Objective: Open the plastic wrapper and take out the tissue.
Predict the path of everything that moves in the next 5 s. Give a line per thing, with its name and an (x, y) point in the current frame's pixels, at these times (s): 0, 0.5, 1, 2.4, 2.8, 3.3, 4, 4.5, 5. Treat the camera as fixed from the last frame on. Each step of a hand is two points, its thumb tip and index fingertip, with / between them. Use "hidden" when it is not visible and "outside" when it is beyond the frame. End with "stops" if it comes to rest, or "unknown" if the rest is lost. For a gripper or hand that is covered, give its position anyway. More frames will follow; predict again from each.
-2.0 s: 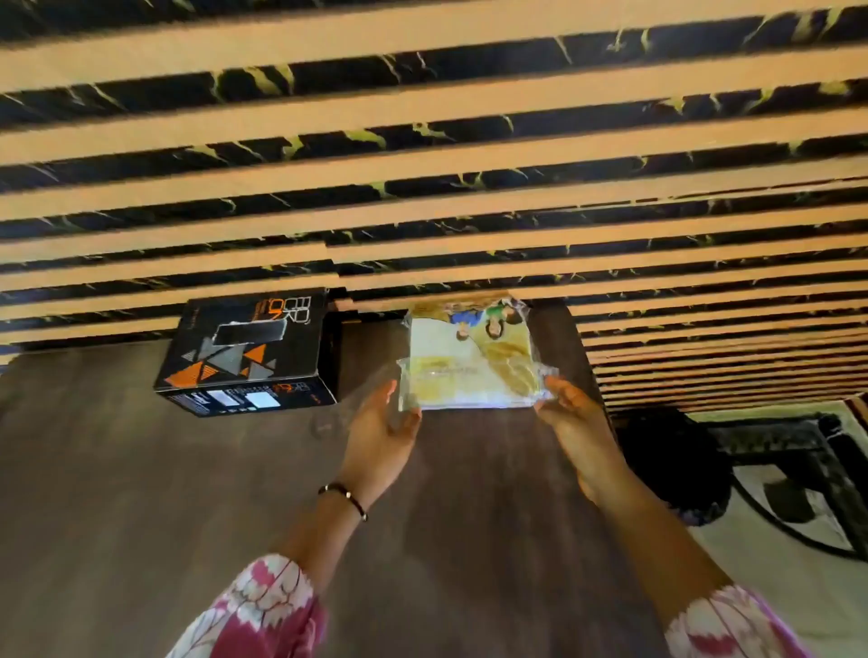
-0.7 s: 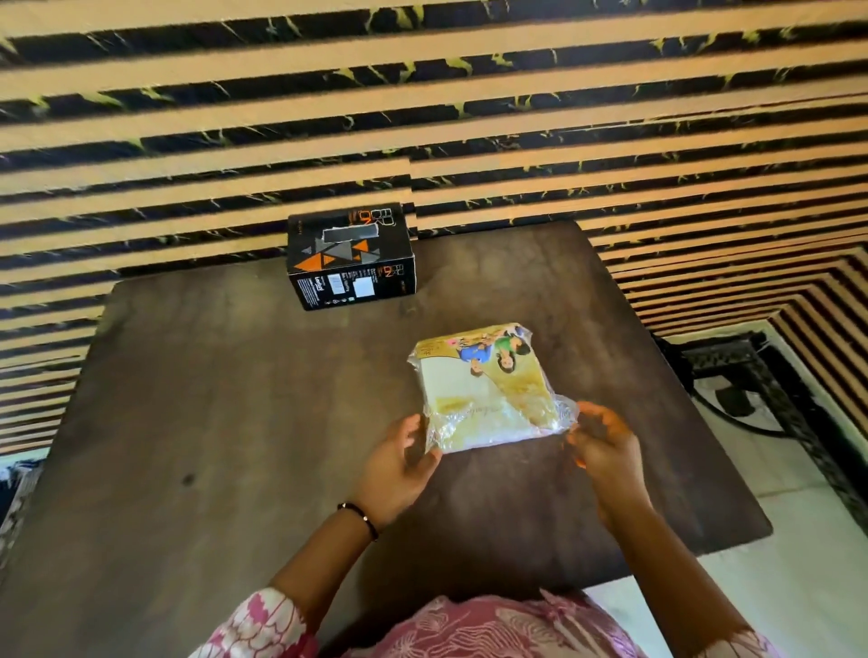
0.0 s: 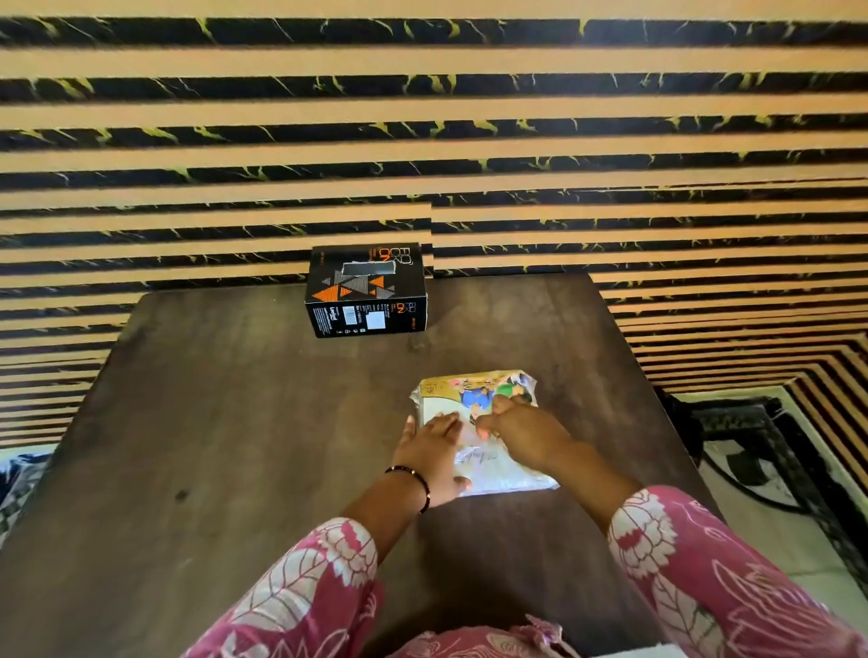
clear and yellow printed plastic wrapper: (477, 423) (482, 420) (500, 409) (507, 408) (506, 408) (495, 435) (503, 477) (453, 460) (462, 451)
stack of white tissues with orange border: (481, 441) (480, 436) (485, 408) (489, 403) (487, 405) (475, 436) (498, 481) (527, 481) (617, 429)
left hand: (467, 474)/(461, 412) (475, 469)/(462, 410) (534, 490)/(503, 426) (534, 457)/(535, 434) (553, 453)/(554, 435) (589, 487)/(573, 462) (410, 468)/(423, 469) (444, 496)/(459, 433) (443, 490)/(411, 446)
right hand: (501, 435)/(481, 434) (530, 424)/(503, 408) (562, 529)/(553, 518) (520, 466)/(507, 455) (522, 441)/(505, 432) (552, 439)/(527, 430) (533, 496)/(527, 465) (568, 481)/(559, 449) (644, 461)/(637, 442)

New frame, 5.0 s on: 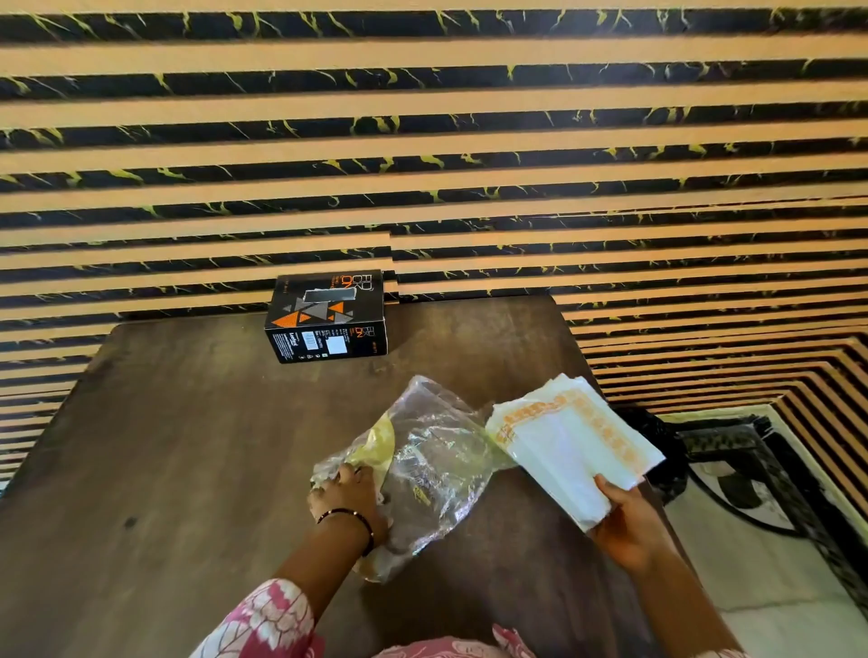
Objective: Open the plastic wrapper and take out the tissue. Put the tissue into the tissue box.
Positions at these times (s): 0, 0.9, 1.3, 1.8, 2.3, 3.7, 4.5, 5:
clear and yellow printed plastic wrapper: (414, 472) (406, 456) (364, 491) (233, 513) (194, 517) (142, 524) stops
stack of white tissues with orange border: (572, 448) (556, 455) stops
black tissue box with orange and grey triangles: (327, 315) (327, 315) (327, 315) (327, 315) (327, 315) (330, 320) (347, 454) (343, 457)
left hand: (392, 513)/(364, 469) (414, 504)/(402, 465) (358, 538)/(334, 517) (169, 572)/(161, 554) (94, 602)/(104, 555) (291, 355)/(286, 338) (262, 538)/(258, 498) (366, 434)/(344, 386)
right hand: (588, 478)/(588, 460) (427, 514)/(431, 462) (398, 557)/(409, 510) (219, 578)/(253, 521) (163, 559)/(180, 516) (366, 337)/(374, 322) (403, 541)/(419, 488) (405, 468)/(408, 446)

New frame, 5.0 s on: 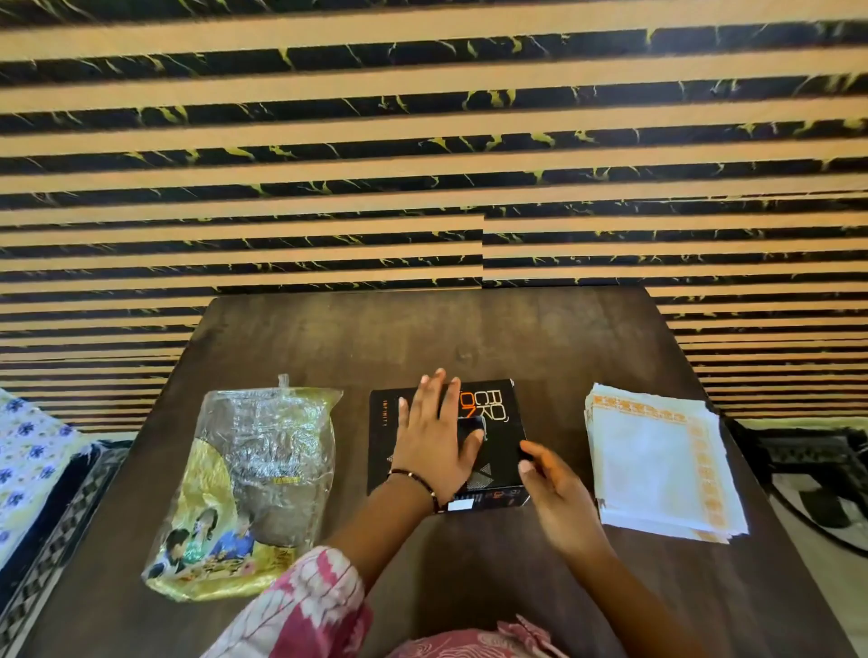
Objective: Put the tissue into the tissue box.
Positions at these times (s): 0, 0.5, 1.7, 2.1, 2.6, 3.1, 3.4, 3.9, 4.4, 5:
black tissue box with orange and grey triangles: (448, 444) (432, 457) (427, 454) (428, 452) (429, 454) (425, 451) (423, 449) (423, 450) (424, 453) (436, 454)
left hand: (477, 424)/(453, 373) (466, 447)/(445, 395) (461, 439)/(444, 391) (464, 437)/(443, 390) (504, 456)/(472, 408) (521, 493)/(477, 410) (513, 493)/(478, 414) (516, 487)/(480, 414) (519, 487)/(479, 410) (518, 463)/(479, 413)
right hand: (518, 462)/(517, 438) (503, 432)/(502, 412) (539, 471)/(549, 437) (531, 467)/(522, 435) (543, 540)/(506, 530) (526, 464)/(506, 436) (506, 416)/(488, 385) (504, 413)/(493, 388) (605, 535)/(638, 465) (650, 489)/(644, 442)

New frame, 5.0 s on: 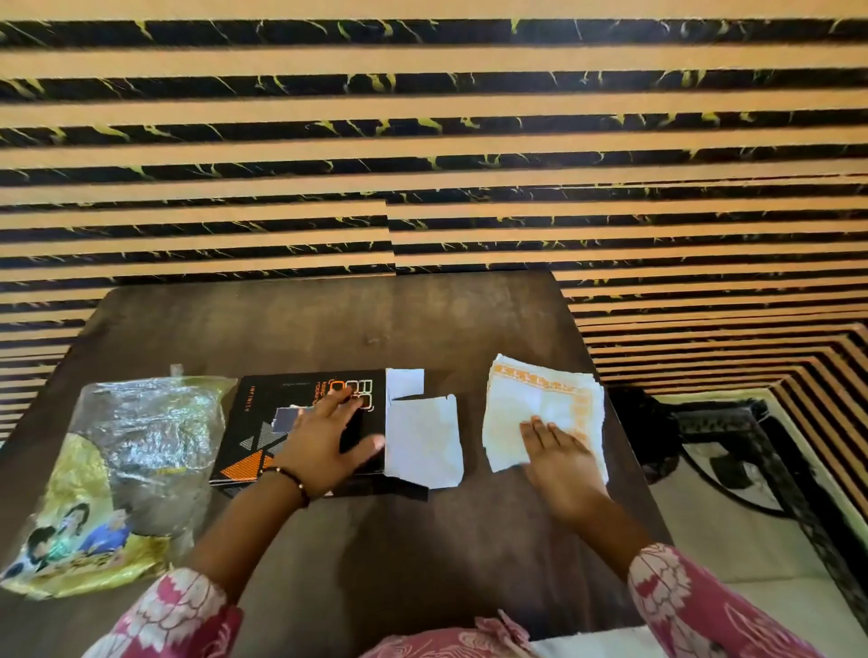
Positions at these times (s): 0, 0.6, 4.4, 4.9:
stack of white tissues with orange border: (545, 418) (547, 414) (432, 382) (423, 396)
left hand: (388, 436)/(363, 392) (478, 415)/(490, 434) unknown
right hand: (527, 457)/(525, 413) (525, 449)/(520, 415) (426, 460)/(399, 391) (406, 399)/(389, 351)

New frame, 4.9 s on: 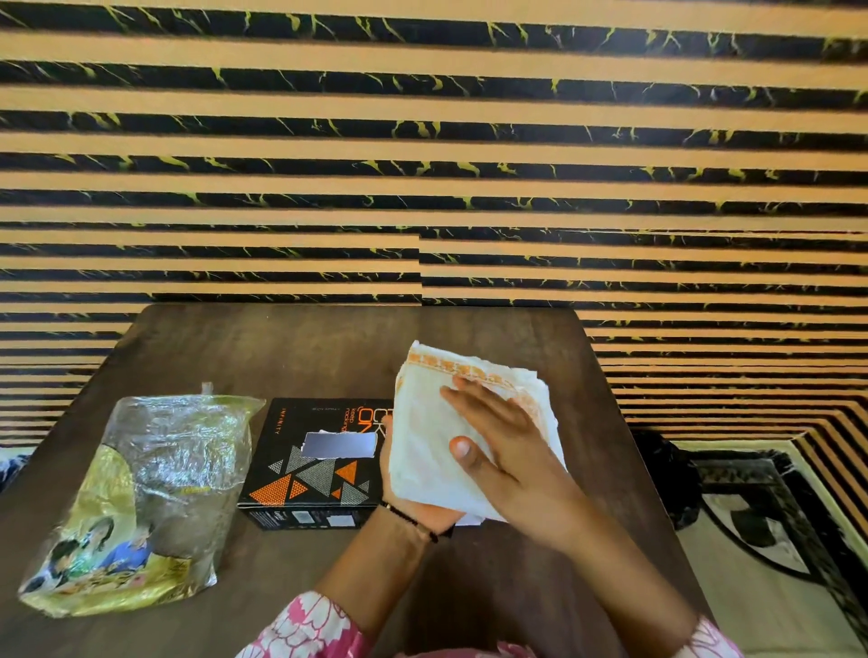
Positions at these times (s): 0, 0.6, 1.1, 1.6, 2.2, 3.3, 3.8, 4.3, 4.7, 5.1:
stack of white tissues with orange border: (471, 431) (494, 405) (520, 459) (528, 436) (515, 452) (474, 446) (475, 449) (475, 467) (469, 478) (470, 465)
right hand: (458, 435)/(434, 384) (527, 434)/(509, 407) (557, 449)/(549, 421) (567, 456)/(552, 400) (537, 466)/(528, 443) (502, 426)/(482, 427) (518, 454)/(510, 442) (499, 468)/(500, 445) (484, 484)/(478, 449) (486, 458)/(484, 445)

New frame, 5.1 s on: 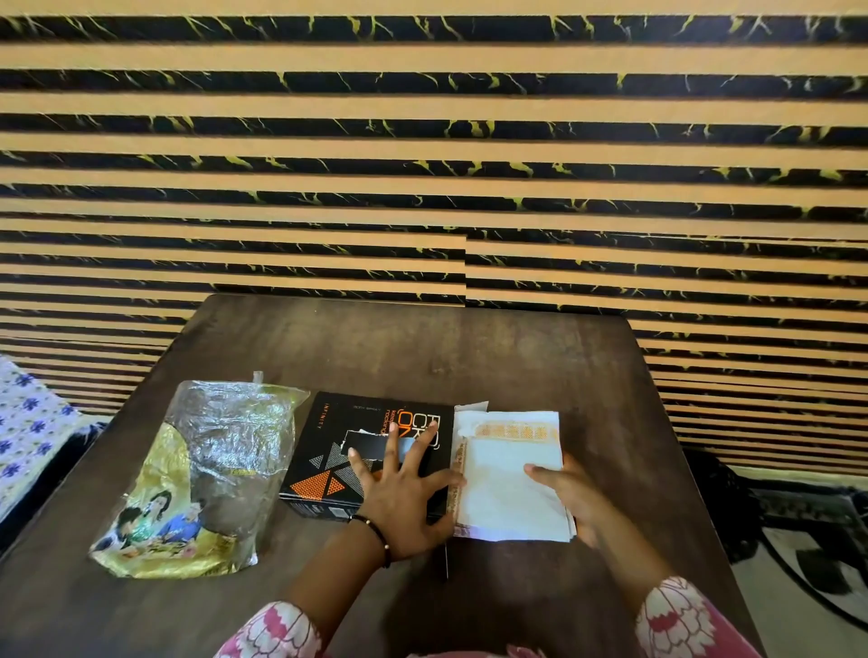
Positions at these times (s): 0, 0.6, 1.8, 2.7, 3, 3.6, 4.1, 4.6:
stack of white tissues with orange border: (507, 475) (494, 477) (483, 482) (470, 476) (469, 480) (385, 449) hidden hidden
black tissue box with orange and grey triangles: (369, 457) (368, 459) (370, 458) (372, 459) (370, 458) (364, 459) (351, 457) (358, 458)
left hand: (452, 518)/(463, 471) (452, 517)/(463, 477) (451, 518)/(466, 472) (470, 521)/(468, 468) (474, 528)/(452, 443) (469, 540)/(441, 440) (429, 517)/(403, 429) (425, 531)/(398, 462)
right hand: (524, 469)/(522, 456) (529, 477)/(535, 483) (493, 473)/(492, 449) (467, 471)/(460, 464) (498, 488)/(494, 479) (468, 488)/(449, 469) (473, 430)/(434, 443) (476, 541)/(463, 518)

